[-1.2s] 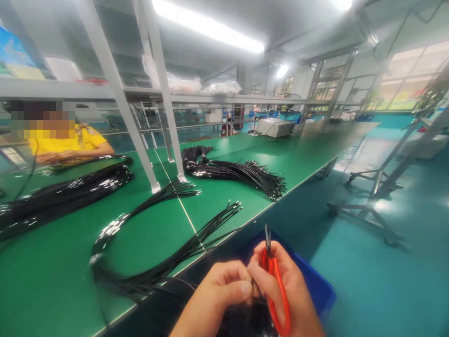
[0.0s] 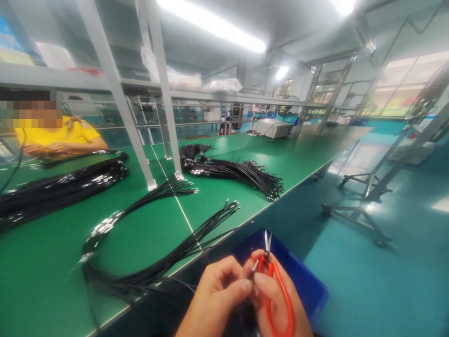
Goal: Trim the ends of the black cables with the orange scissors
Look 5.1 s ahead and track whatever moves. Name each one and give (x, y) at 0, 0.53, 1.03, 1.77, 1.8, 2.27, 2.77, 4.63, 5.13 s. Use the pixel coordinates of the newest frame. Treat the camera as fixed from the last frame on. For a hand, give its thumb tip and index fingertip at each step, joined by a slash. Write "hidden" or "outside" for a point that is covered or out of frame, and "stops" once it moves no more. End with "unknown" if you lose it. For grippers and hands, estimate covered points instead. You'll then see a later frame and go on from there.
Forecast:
orange-handled scissors: (271, 273) (268, 274) (266, 273) (275, 275) (280, 276) (278, 301) (275, 301) hidden (310, 279)
black cable with stripped end: (250, 275) (250, 275) (250, 275) (248, 275) (247, 273) (248, 275) (247, 274) (252, 272) (210, 292)
left hand: (253, 280)/(241, 290) (253, 279)/(245, 288) (250, 280)/(242, 291) (250, 277)/(242, 288) (249, 276)/(242, 288) (248, 277)/(240, 289) (247, 278)/(240, 289) (246, 277)/(246, 287) (253, 284)/(256, 292)
right hand: (256, 268)/(255, 256) (253, 265)/(253, 256) (248, 272)/(253, 256) (257, 269)/(261, 255) (260, 269)/(264, 255) (279, 321)/(257, 311) (269, 317)/(258, 313) unknown

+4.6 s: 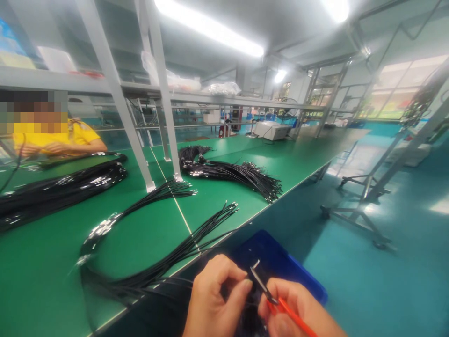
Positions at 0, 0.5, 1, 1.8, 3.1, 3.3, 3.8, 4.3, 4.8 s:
orange-handled scissors: hidden (308, 280) (289, 270) (290, 271) (296, 285) (287, 289) (285, 287) stops
black cable with stripped end: (250, 273) (209, 295) (190, 252) hidden hidden hidden hidden hidden hidden
black cable with stripped end: hidden hidden hidden (250, 215) (263, 302) (259, 291) (256, 285) (259, 278) (256, 281)
left hand: (245, 279)/(244, 289) (252, 286)/(254, 294) (179, 258)/(184, 258) (247, 227)/(247, 219) (261, 299)/(252, 316) (262, 291)/(258, 298) (259, 275)/(254, 282) (262, 272)/(255, 281) (257, 268)/(251, 276)

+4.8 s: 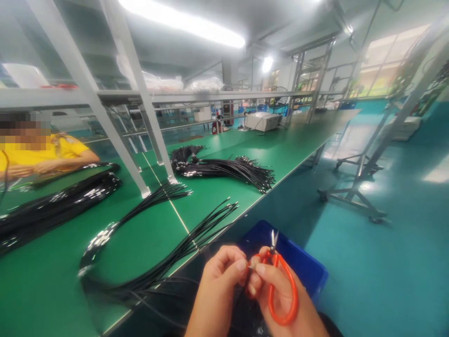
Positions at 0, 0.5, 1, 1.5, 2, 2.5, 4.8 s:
orange-handled scissors: (275, 270) (274, 271) (271, 270) (272, 267) (274, 266) (273, 257) hidden
black cable with stripped end: (249, 269) (250, 268) (253, 269) (249, 267) (250, 264) (244, 262) (234, 256)
left hand: (249, 256)/(244, 265) (252, 260)/(249, 269) (239, 251)/(244, 255) (241, 255)/(243, 262) (233, 262)/(243, 262) (249, 265)/(247, 273) (232, 258)/(235, 261)
right hand: (256, 262)/(258, 254) (257, 266)/(257, 262) (258, 262)/(256, 252) (258, 261)/(257, 252) (256, 257)/(259, 250) (251, 244)/(257, 243) unknown

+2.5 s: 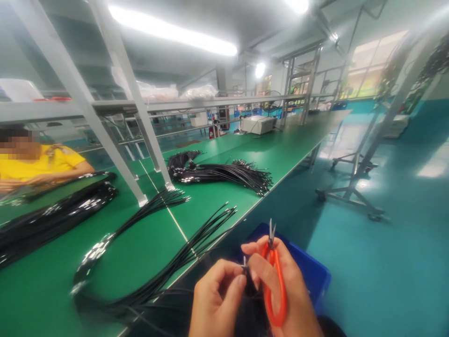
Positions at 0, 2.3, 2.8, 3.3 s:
black cable with stripped end: (244, 270) (234, 263) (236, 265) (242, 264)
left hand: (249, 272)/(248, 281) (232, 266)/(235, 269) (235, 266)/(239, 273) (239, 266)/(243, 274)

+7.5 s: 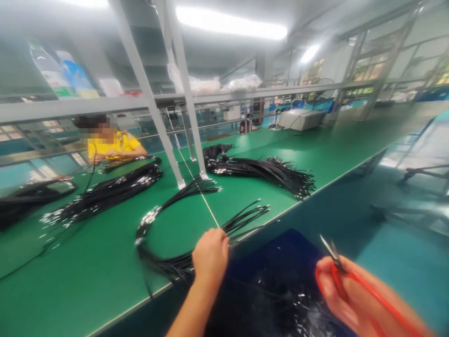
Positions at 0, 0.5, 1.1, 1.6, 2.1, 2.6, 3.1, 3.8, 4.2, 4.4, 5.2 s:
orange-handled scissors: (345, 275) (333, 272) (331, 276) (328, 276) (344, 289) (336, 288) (322, 287) (323, 286) (319, 284) stops
black cable with stripped end: hidden hidden (212, 232) (291, 240) (300, 281) (298, 285) (292, 283) (290, 285) (287, 273) stops
left hand: (227, 240)/(231, 246) (207, 234)/(210, 236) (207, 240)/(205, 241) (280, 240)/(284, 235) (303, 286)/(300, 294) (298, 290)/(294, 300) (298, 286)/(282, 289) (293, 283)/(279, 288) (286, 264)/(286, 279) (286, 263)/(282, 271) (280, 274)/(284, 277)
right hand: (342, 277)/(323, 261) (337, 273)/(311, 263) (344, 273)/(317, 266) (303, 261)/(305, 258) (311, 270)/(320, 261) (303, 267)/(314, 264) (300, 273)/(300, 266) (294, 266)/(304, 264) (292, 267)/(295, 265) (294, 268)/(295, 263) (296, 264)/(297, 261)

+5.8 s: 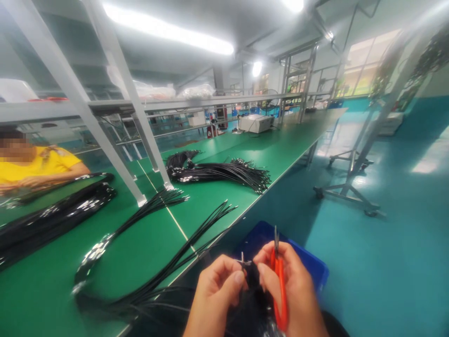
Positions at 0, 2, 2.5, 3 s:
orange-handled scissors: (279, 270) hidden (260, 292) (272, 272)
black cable with stripped end: (243, 267) (237, 263) (242, 263) (252, 273)
left hand: (245, 270)/(242, 282) (237, 263)/(240, 268) (241, 264)/(245, 272) (250, 274)/(252, 280)

